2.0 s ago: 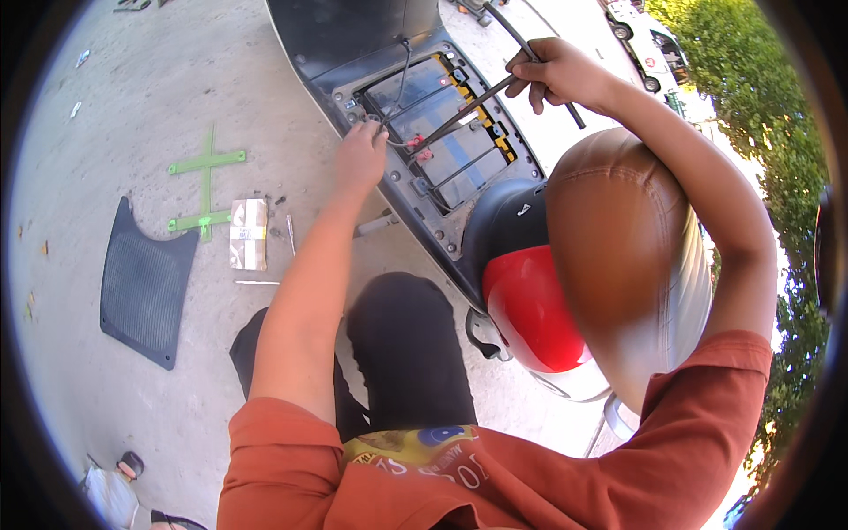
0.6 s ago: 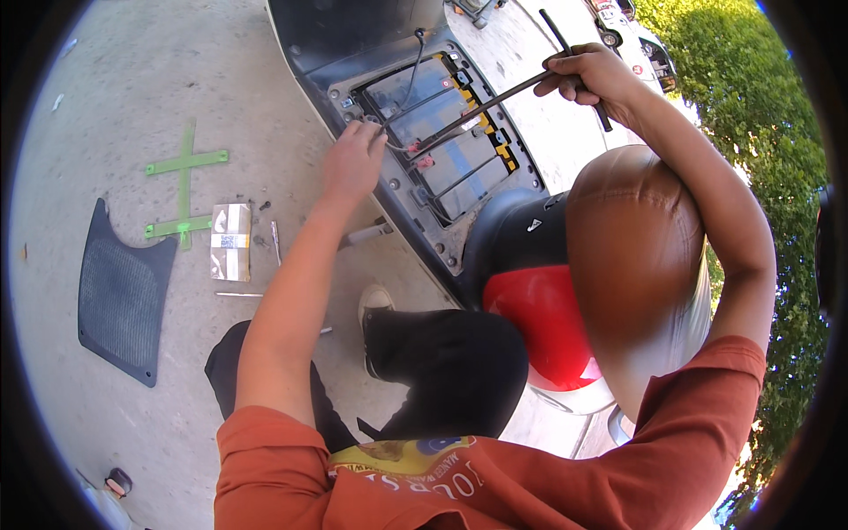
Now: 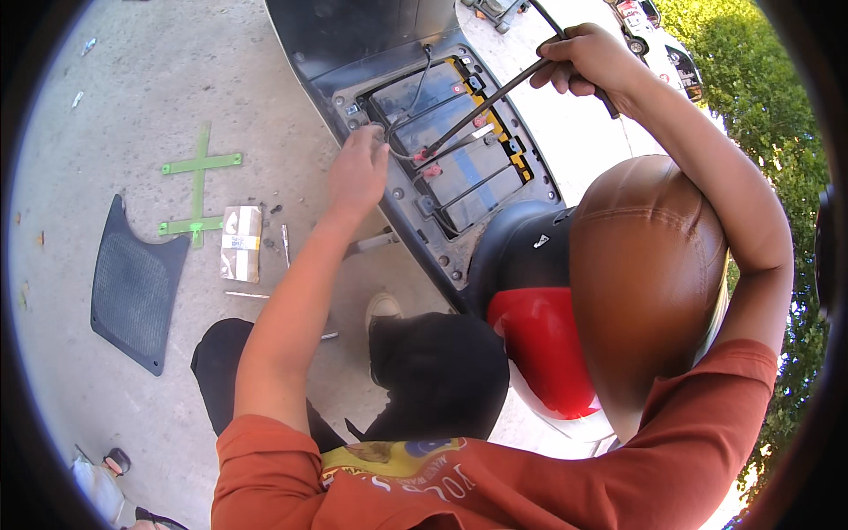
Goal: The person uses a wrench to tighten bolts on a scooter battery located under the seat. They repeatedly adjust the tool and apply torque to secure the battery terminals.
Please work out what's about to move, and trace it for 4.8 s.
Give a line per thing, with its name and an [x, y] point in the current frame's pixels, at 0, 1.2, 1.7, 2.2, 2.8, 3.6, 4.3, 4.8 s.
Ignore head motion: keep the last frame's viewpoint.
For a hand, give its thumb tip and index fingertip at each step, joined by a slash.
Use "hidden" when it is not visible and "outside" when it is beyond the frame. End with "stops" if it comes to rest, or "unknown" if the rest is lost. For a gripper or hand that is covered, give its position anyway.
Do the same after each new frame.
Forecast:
T-handle socket wrench: [504, 91] [476, 135] [461, 127] [458, 110] [412, 83] [449, 91] [441, 92] [439, 85]
short black battery cable with red cap: [400, 122] [466, 100] stops
left hand: [384, 147]/[375, 133] [435, 161]/[438, 152] [427, 156]/[429, 145] [425, 155]/[427, 146] [425, 153]/[427, 143] [427, 150]/[427, 135] stops
right hand: [541, 47]/[537, 57] [519, 140]/[507, 134] [562, 115]/[543, 101] [534, 72]/[507, 72] [521, 65]/[478, 56] [555, 78]/[530, 84] [513, 53]/[480, 39] [536, 55]/[500, 47]

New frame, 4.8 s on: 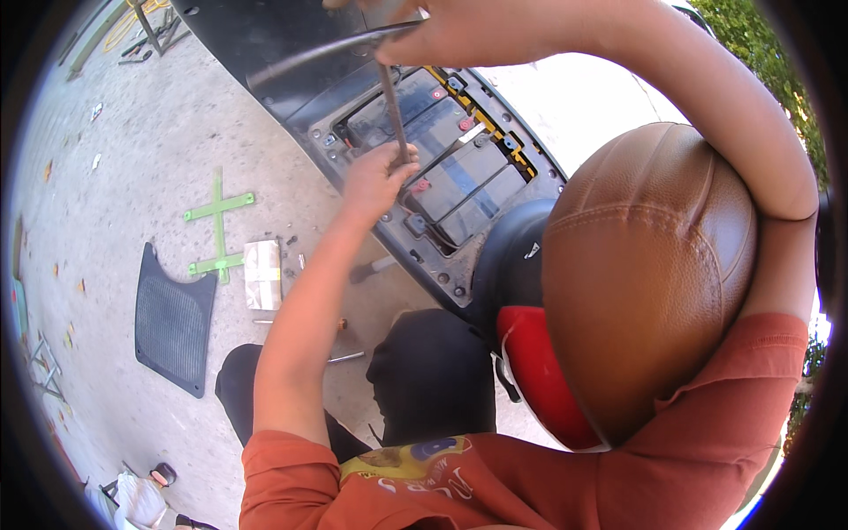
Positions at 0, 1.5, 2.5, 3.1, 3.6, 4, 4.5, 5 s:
T-handle socket wrench: [392, 101] [412, 100] [418, 105] [404, 107] [428, 110] [414, 113] [427, 104] [435, 97]
right hand: [431, 45]/[392, 51] [443, 35]/[426, 21] [449, 64]/[421, 55] [451, 59]/[431, 66] [450, 42]/[414, 45] [414, 128]/[405, 82] [457, 50]/[418, 56] [473, 36]/[457, 53]

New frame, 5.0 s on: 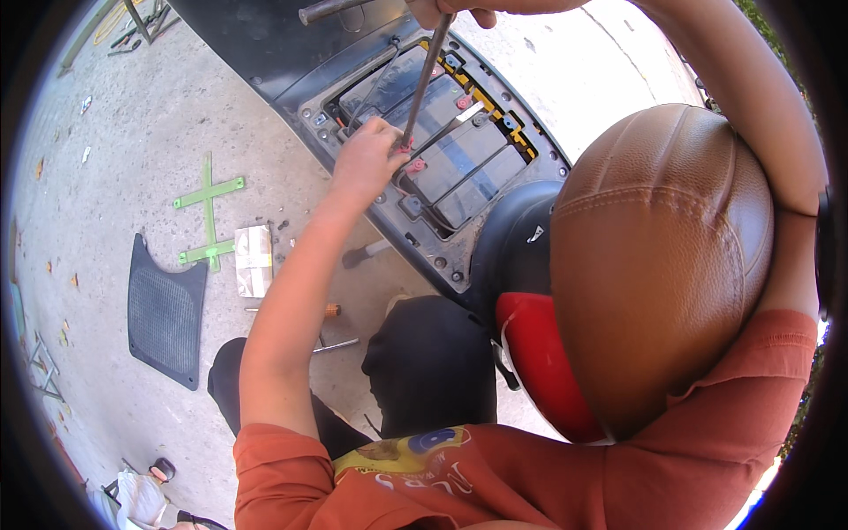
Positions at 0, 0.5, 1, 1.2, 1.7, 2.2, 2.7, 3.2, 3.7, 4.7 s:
T-handle socket wrench: [429, 66] [397, 55] [405, 73] [444, 47] [540, 35] [539, 23] [548, 26] [547, 28] [542, 33] [538, 37]
short black battery cable with red cap: [367, 99] [320, 116] [271, 219] [248, 270] [277, 268] [306, 266] [337, 264] stops
left hand: [400, 155]/[399, 142] [292, 142]/[298, 132] [225, 207]/[233, 202] [222, 220]/[228, 222] [357, 164]/[353, 157] [462, 107]/[458, 94] [453, 98]/[456, 85] [460, 106]/[463, 102] [460, 107]/[459, 103] [460, 109]/[450, 100]
right hand: outside/[454, 19] outside outside outside outside/[576, 1] outside stops

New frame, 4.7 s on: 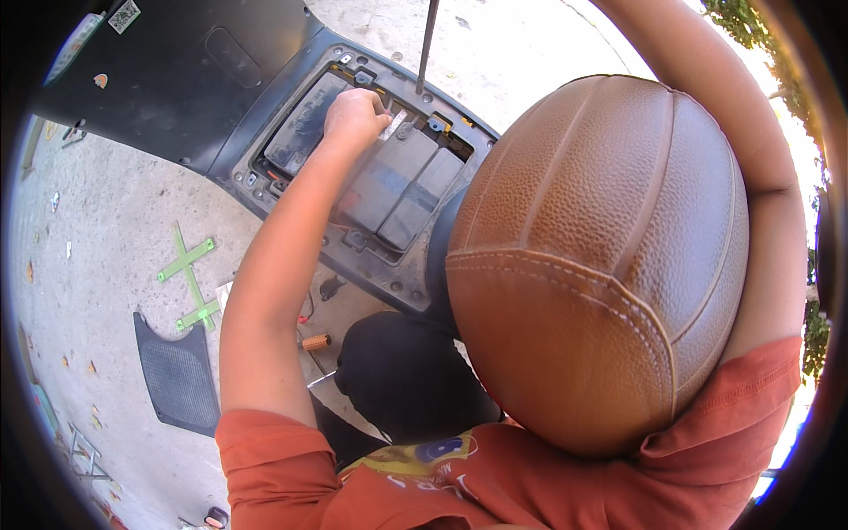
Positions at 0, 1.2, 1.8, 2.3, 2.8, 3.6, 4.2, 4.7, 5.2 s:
T-handle socket wrench: [429, 33] [416, 33] [408, 30] [404, 41] [435, 44] [398, 59] [410, 58] [380, 53] [374, 36]
left hand: [388, 121]/[377, 115] [395, 119]/[383, 115] [391, 114]/[378, 115] [372, 127]/[368, 121] [370, 128]/[369, 123] [399, 103]/[404, 90] [402, 106]/[399, 101] [387, 110]/[388, 101] [391, 110]/[390, 106]
right hand: outside outside outside outside outside [398, 22]/[410, 40] [389, 24]/[379, 6] [380, 12]/outside outside

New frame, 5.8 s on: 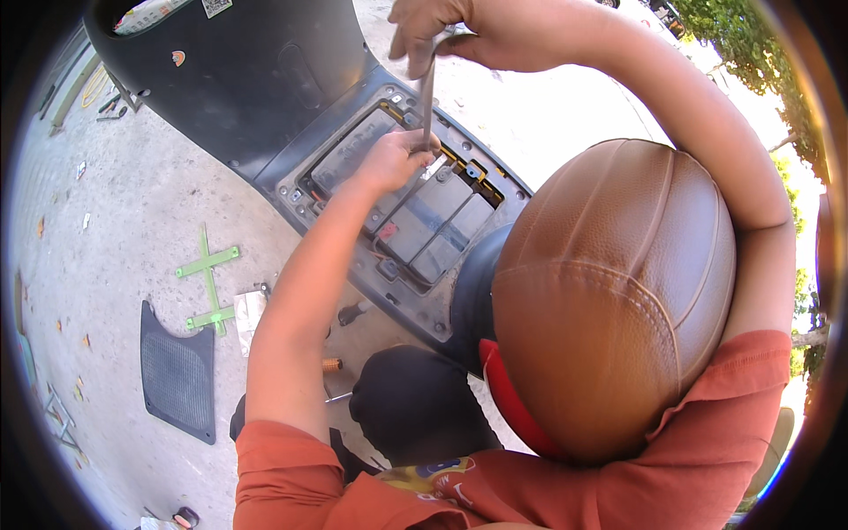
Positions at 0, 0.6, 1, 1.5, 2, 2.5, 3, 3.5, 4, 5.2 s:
T-handle socket wrench: [428, 93] [440, 91] [440, 88] [444, 87] [428, 89] [437, 89] [459, 90] [436, 88] [416, 81] [450, 90]
right hand: [438, 54]/[413, 58] [452, 46]/[404, 43] [450, 25]/[417, 17] [452, 26]/[426, 15] [455, 55]/[435, 52] [434, 41]/[420, 21] [453, 23]/[425, 27] [421, 48]/[433, 13] [457, 33]/[433, 28] [461, 14]/[477, 28]

